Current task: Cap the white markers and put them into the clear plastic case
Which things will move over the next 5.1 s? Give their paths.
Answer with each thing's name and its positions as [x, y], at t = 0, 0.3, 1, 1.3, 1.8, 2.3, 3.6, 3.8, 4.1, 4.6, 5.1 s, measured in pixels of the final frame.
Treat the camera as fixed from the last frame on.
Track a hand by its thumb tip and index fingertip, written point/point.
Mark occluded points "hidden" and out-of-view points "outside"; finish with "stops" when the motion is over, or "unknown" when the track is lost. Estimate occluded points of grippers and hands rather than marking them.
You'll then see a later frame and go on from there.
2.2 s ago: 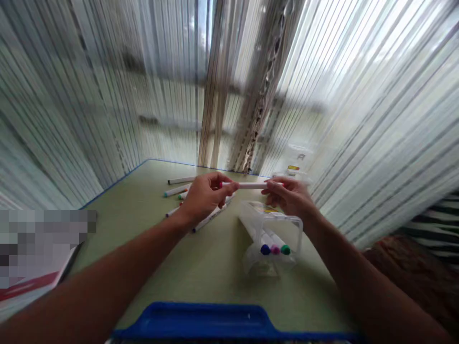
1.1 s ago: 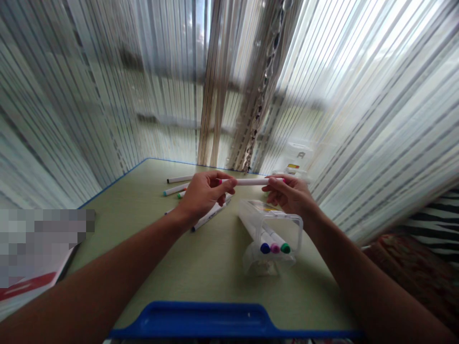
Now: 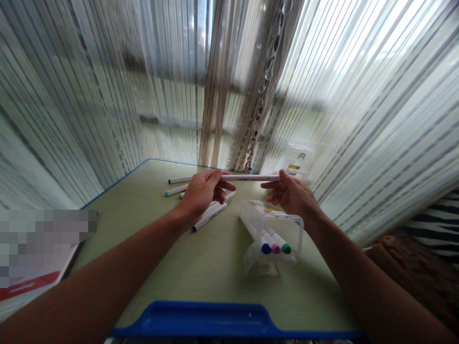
left hand: [224, 172]/[231, 177] [227, 173]/[232, 179] [234, 180]/[233, 183] [233, 180]/[235, 180] [235, 180]/[234, 182] [240, 185]/[235, 179] [246, 187]/[241, 181] [238, 184]/[240, 181] [237, 181]/[238, 181] [237, 181]/[233, 180] [227, 177]/[228, 176]
right hand: [280, 170]/[270, 182] [280, 171]/[269, 184] [273, 176]/[268, 185] [266, 184]/[265, 182] [271, 179]/[267, 181] [270, 180]/[269, 181] [271, 179]/[271, 185] [272, 179]/[271, 181] [269, 182]/[265, 178] [266, 185]/[265, 180] [273, 186]/[271, 180]

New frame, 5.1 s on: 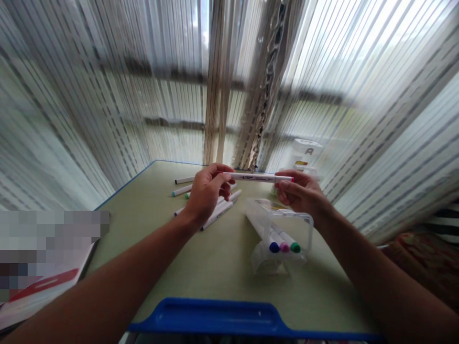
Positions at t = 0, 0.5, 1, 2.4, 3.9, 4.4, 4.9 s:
white marker with magenta cap: [260, 177] [256, 177] [254, 177] [255, 178] [266, 174] [232, 180] [254, 182]
left hand: [232, 176]/[233, 174] [234, 175]/[234, 173] [243, 178]/[236, 174] [254, 184]/[250, 174] [247, 184]/[245, 181] [245, 183]/[249, 180] [235, 184]/[234, 179]
right hand: [280, 183]/[278, 177] [275, 185]/[276, 179] [272, 185]/[270, 179] [269, 189]/[266, 182] [288, 169]/[280, 167] [240, 185]/[224, 164] [273, 190]/[247, 179]

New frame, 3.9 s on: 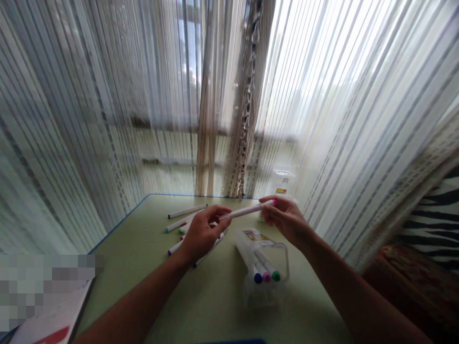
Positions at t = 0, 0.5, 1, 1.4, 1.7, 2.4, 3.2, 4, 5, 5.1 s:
white marker with magenta cap: [249, 209] [221, 223] [238, 221] [246, 207] [256, 217] [293, 254] [316, 285] [324, 295] [278, 264] [277, 263]
left hand: [234, 220]/[233, 215] [232, 220]/[235, 217] [224, 219]/[223, 215] [230, 222]/[229, 218] [230, 221]/[237, 226] [257, 242]/[257, 251] [287, 266]/[283, 258] [260, 254]/[272, 247] [257, 247]/[267, 241] [258, 248]/[267, 242]
right hand: [264, 207]/[260, 203] [224, 230]/[212, 216] [251, 229]/[230, 223] [258, 202]/[255, 200] [275, 214]/[268, 212] [333, 277]/[326, 258] outside/[391, 316] [360, 329]/[341, 312] [285, 289]/[280, 269] [286, 288]/[281, 272]

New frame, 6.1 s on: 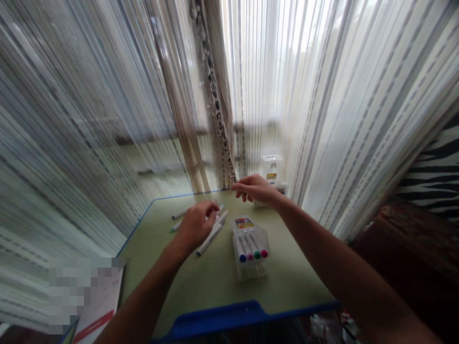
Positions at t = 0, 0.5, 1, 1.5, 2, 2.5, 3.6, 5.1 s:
white marker with dark purple cap: [212, 236] [213, 233] [215, 233] [216, 210] [234, 201] [221, 198] stops
left hand: [217, 213]/[220, 215] [218, 236]/[215, 234] [218, 233]/[214, 238] [220, 215]/[217, 218] [231, 208]/[235, 205] [205, 199]/[216, 199] [216, 206]/[212, 204] [214, 205]/[213, 202]
right hand: [232, 187]/[237, 196] [238, 194]/[240, 203] [237, 198]/[240, 206] [235, 195]/[235, 203] [236, 195]/[235, 196] [238, 194]/[237, 194] [236, 204]/[235, 197] [234, 203]/[232, 197]

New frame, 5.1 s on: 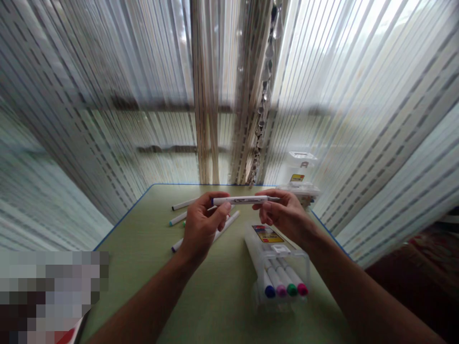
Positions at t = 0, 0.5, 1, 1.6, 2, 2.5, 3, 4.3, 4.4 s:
left hand: [231, 204]/[228, 199] [235, 203]/[230, 204] [238, 205]/[238, 204] [229, 203]/[239, 199] [238, 205]/[240, 200] [244, 213]/[242, 208] [239, 203]/[241, 200] [243, 210]/[244, 203] [245, 212]/[244, 205]
right hand: [263, 207]/[258, 197] [261, 208]/[259, 200] [265, 202]/[262, 194] [268, 198]/[265, 194] [264, 201]/[263, 198] [261, 205]/[262, 204] [265, 197]/[262, 199] [267, 192]/[267, 200] [267, 192]/[266, 201]

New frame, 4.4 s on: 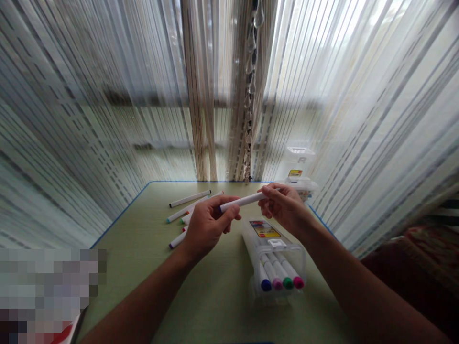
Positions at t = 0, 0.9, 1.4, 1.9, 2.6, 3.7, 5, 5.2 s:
left hand: [241, 207]/[240, 200] [239, 211]/[246, 202] [231, 207]/[241, 199] [235, 203]/[237, 199] [240, 208]/[239, 202] [233, 199]/[239, 197] [240, 207]/[239, 206] [238, 206]/[239, 203]

